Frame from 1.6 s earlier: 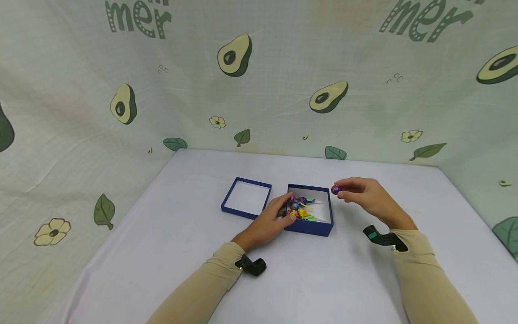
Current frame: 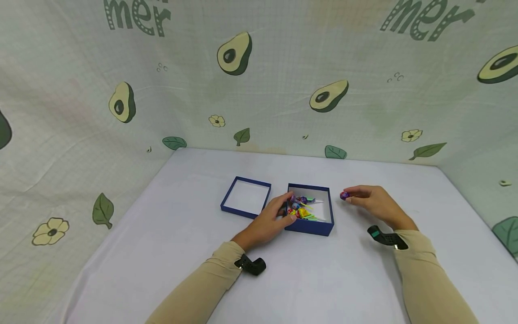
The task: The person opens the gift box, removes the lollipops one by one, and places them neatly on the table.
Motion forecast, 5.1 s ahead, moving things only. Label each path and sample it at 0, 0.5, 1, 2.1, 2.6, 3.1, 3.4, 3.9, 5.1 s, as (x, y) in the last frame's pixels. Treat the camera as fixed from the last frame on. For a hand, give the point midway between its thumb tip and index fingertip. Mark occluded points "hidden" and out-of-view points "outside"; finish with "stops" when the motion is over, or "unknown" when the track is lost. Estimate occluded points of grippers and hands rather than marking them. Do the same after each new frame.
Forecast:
right hand: (350, 197) (349, 198) (348, 197) (347, 196) (347, 196) (349, 195) (357, 188) (357, 182) (331, 187)

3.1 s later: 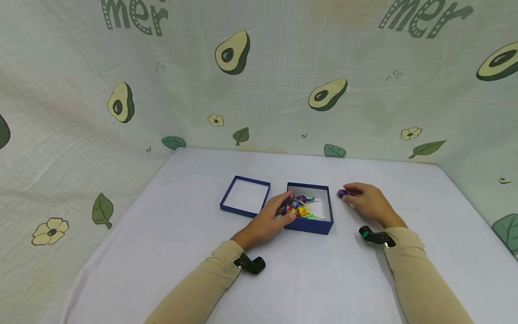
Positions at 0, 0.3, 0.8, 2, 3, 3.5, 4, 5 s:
right hand: (348, 194) (357, 186) (356, 181) (330, 186) (310, 196) (305, 209) (303, 215) (301, 221)

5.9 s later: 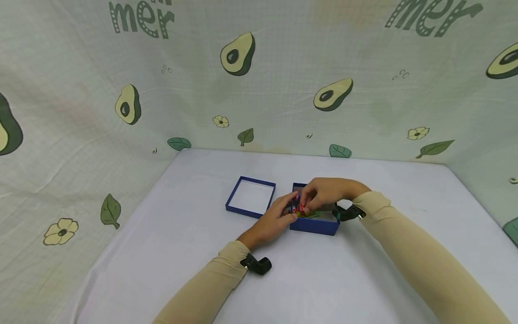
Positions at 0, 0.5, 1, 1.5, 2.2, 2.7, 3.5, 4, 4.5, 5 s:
red lollipop: (302, 209) (302, 204) (301, 203) (301, 199) (307, 191) (306, 190) (327, 192) (333, 191) (345, 187) (352, 189)
right hand: (308, 212) (308, 208) (307, 206) (306, 203) (309, 195) (308, 194) (329, 195) (336, 194) (346, 190) (354, 191)

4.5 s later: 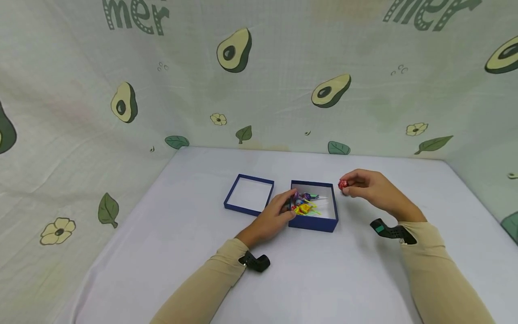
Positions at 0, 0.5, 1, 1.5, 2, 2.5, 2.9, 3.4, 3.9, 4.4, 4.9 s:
red lollipop: (343, 184) (350, 186) (352, 188) (354, 192) (353, 195) (350, 195) stops
right hand: (345, 187) (353, 188) (356, 191) (358, 196) (356, 199) (354, 199) (353, 200) (354, 202) (353, 203) (355, 202) (356, 200)

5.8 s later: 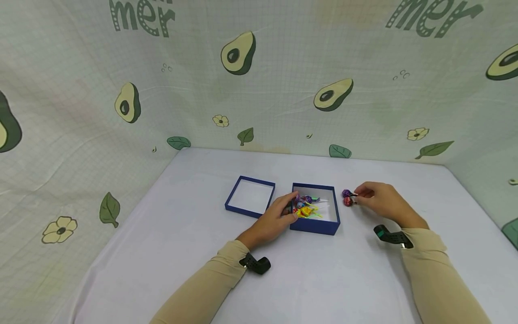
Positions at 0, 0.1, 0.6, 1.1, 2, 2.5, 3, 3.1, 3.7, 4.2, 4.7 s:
right hand: (360, 199) (361, 196) (360, 192) (354, 192) (342, 192) (339, 191) (330, 191) (329, 191) (318, 188) (311, 190) (308, 193)

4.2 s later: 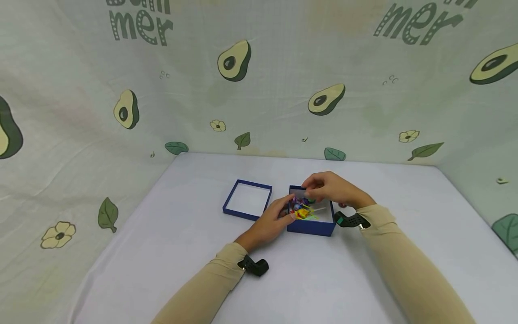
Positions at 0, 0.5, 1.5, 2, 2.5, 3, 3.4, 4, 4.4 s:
right hand: (307, 192) (304, 195) (298, 202) (297, 205) (296, 205) (300, 202) (303, 202) (306, 199) (308, 199)

